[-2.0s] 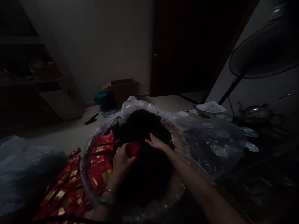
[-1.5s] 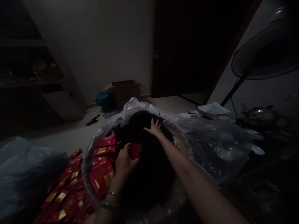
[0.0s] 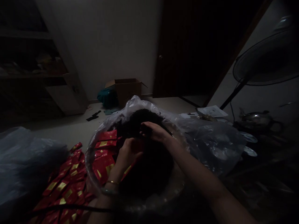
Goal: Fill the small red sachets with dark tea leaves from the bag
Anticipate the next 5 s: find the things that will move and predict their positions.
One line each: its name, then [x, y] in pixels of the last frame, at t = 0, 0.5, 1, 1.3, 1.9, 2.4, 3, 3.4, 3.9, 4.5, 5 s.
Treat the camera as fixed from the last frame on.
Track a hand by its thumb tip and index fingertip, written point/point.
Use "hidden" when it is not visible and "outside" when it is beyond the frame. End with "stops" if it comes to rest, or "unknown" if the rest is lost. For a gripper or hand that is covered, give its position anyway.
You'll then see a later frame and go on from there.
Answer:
red sachet with gold label: [136, 148] [137, 152] [137, 150] [136, 144] [135, 145] [127, 145] [132, 147] [132, 146] [135, 147] [138, 148] [138, 145]
left hand: [139, 152]/[135, 141] [135, 145]/[138, 143] [135, 144]/[137, 143] [141, 148]/[134, 135] [137, 147]/[133, 141] [132, 143]/[125, 139] [136, 146]/[130, 139] [136, 145]/[130, 137] [141, 152]/[138, 143] [143, 149]/[143, 147] [135, 139]/[141, 144]
right hand: [144, 125]/[142, 125] [141, 125]/[136, 130] [139, 148]/[135, 143] [138, 142]/[132, 131] [143, 136]/[139, 130] [135, 157]/[134, 142] [150, 139]/[144, 138] [136, 134]/[134, 128] [138, 140]/[135, 143] [139, 148]/[142, 147] [144, 132]/[147, 131]

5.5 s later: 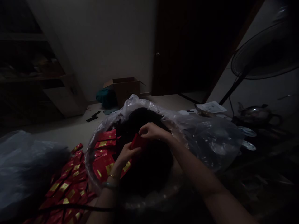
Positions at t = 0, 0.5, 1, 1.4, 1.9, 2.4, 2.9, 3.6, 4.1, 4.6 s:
red sachet with gold label: [136, 144] [137, 145] [135, 143] [136, 153] [135, 149] [135, 149] [137, 152] [138, 153] [138, 159] [137, 160]
black handheld heat sealer: [160, 138] [160, 138] [160, 138] [160, 138] [159, 134] [160, 135] [141, 140] [143, 142] stops
left hand: [142, 148]/[141, 146] [141, 149]/[139, 148] [139, 145]/[139, 143] [136, 141]/[135, 142] [143, 146]/[139, 143] [143, 146]/[140, 144] [145, 149]/[142, 146] [146, 151]/[144, 147] [138, 141]/[140, 141] [138, 141]/[140, 142]
right hand: [142, 137]/[140, 137] [137, 134]/[132, 134] [138, 137]/[135, 131] [137, 142]/[137, 141] [152, 134]/[151, 131] [159, 138]/[160, 135] [143, 143]/[141, 142] [146, 144]/[142, 142] [142, 146]/[139, 144] [142, 146]/[139, 145]

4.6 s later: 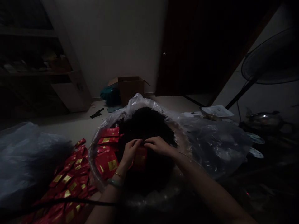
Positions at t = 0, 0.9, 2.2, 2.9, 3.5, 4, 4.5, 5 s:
red sachet with gold label: hidden hidden [137, 148] [142, 144] [144, 142] [145, 146] [143, 147] [142, 147]
black handheld heat sealer: [145, 142] [152, 140] hidden hidden hidden hidden [162, 142] [162, 142]
left hand: [141, 140]/[143, 141] [140, 139]/[140, 146] [138, 148]/[139, 145] [137, 145]/[139, 139] [140, 147]/[141, 137] [140, 149]/[142, 140] stops
right hand: [145, 145]/[142, 144] [147, 142]/[146, 141] [142, 146]/[138, 137] [144, 140]/[143, 141] [142, 141]/[143, 143] [140, 145]/[139, 149] stops

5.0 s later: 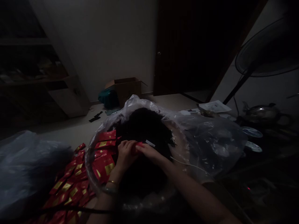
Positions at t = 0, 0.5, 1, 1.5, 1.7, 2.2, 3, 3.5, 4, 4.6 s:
red sachet with gold label: [138, 149] [138, 150] [134, 148] [123, 144] [121, 143] [123, 144] [124, 142] [125, 143] [125, 143] [129, 150]
left hand: [137, 151]/[137, 143] [137, 153]/[136, 143] [133, 152]/[133, 142] [127, 144]/[122, 137] [126, 143]/[121, 136] [127, 143]/[121, 136] [128, 143]/[123, 136] [131, 142]/[125, 137] [130, 143]/[124, 137] [129, 141]/[133, 141]
right hand: [134, 147]/[133, 150] [136, 142]/[132, 149] [139, 137]/[132, 146] [142, 147]/[145, 139] [131, 150]/[139, 135] [132, 152]/[129, 143] [126, 134]/[120, 127] [125, 141]/[121, 137] [124, 142]/[124, 141] [129, 140]/[129, 142]

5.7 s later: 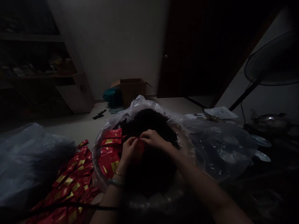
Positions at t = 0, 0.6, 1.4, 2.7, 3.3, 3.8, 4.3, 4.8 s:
black handheld heat sealer: hidden hidden hidden [164, 131] [148, 141] stops
left hand: [139, 139]/[139, 139] [138, 139]/[139, 138] [138, 139]/[138, 139] [147, 146]/[144, 143] [150, 150]/[148, 146] stops
right hand: [141, 140]/[139, 140] [140, 144]/[138, 144] [141, 139]/[140, 140] [162, 136]/[162, 130] [149, 145]/[145, 144] stops

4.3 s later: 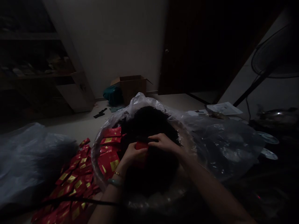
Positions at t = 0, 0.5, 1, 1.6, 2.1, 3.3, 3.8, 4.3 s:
red sachet with gold label: hidden hidden hidden hidden hidden hidden [129, 152] [141, 150]
black handheld heat sealer: [147, 140] [146, 140] [146, 140] [151, 135] hidden hidden [159, 142] hidden
left hand: [149, 149]/[146, 146] [149, 150]/[146, 146] [146, 146]/[146, 143] [144, 144]/[143, 140] [142, 140]/[143, 144] [114, 153]/[117, 153] [133, 146]/[133, 137] [142, 148]/[144, 148]
right hand: [149, 144]/[145, 140] [148, 145]/[144, 142] [147, 144]/[144, 141] [150, 141]/[149, 136] [144, 142]/[143, 141] [148, 145]/[144, 144] [139, 152]/[135, 142] [146, 142]/[141, 134]

